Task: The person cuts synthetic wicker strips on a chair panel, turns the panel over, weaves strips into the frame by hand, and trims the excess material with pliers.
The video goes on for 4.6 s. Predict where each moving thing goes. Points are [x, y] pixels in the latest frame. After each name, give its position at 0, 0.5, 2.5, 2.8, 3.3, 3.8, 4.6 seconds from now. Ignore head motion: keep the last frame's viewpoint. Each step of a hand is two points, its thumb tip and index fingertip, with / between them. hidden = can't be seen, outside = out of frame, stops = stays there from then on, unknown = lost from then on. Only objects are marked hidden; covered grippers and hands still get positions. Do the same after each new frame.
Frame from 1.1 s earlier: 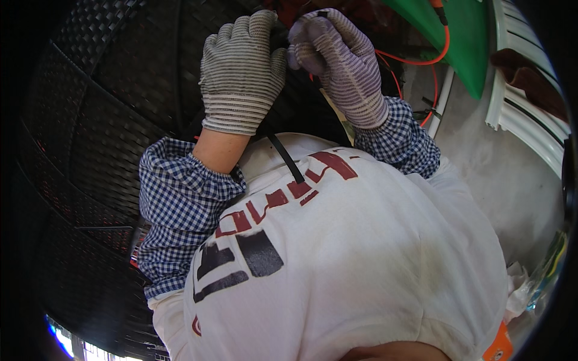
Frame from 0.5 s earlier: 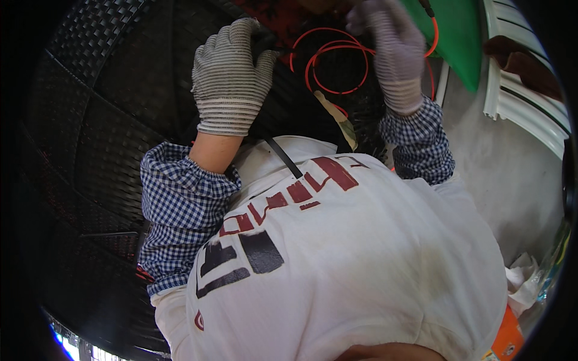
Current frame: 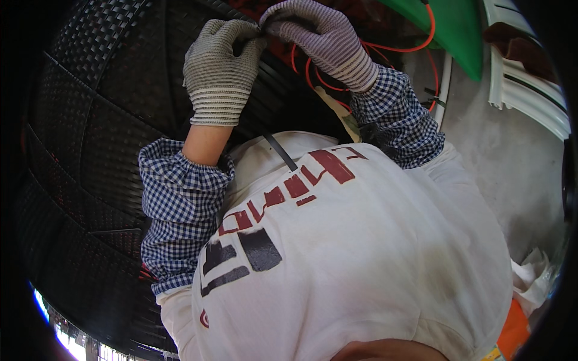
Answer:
pink-handled cutting pliers: hidden hidden hidden [304, 130] [302, 54] [314, 36] [300, 38]
black wicker strip: [262, 32] [266, 34] [229, 7] [234, 10] [228, 11] outside [214, 3]
left hand: [261, 41]/[252, 31] [261, 47]/[260, 34] [244, 20]/[238, 12] [251, 24]/[236, 18] [246, 28]/[240, 20] [225, 10]/[226, 3] [219, 13]/[214, 4]
right hand: [276, 28]/[268, 20] [284, 16]/[276, 15] unknown

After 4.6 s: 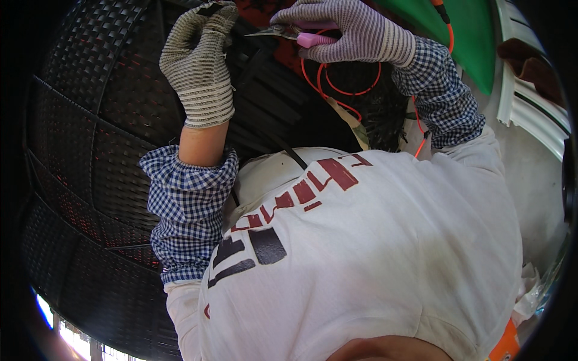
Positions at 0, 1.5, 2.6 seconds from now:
pink-handled cutting pliers: [300, 35] outside hidden
black wicker strip: [210, 9] hidden [267, 65]
left hand: [216, 19]/[210, 10] [208, 18]/[240, 5] [263, 80]/[254, 61]
right hand: [309, 50]/[277, 20] outside [280, 41]/[277, 44]

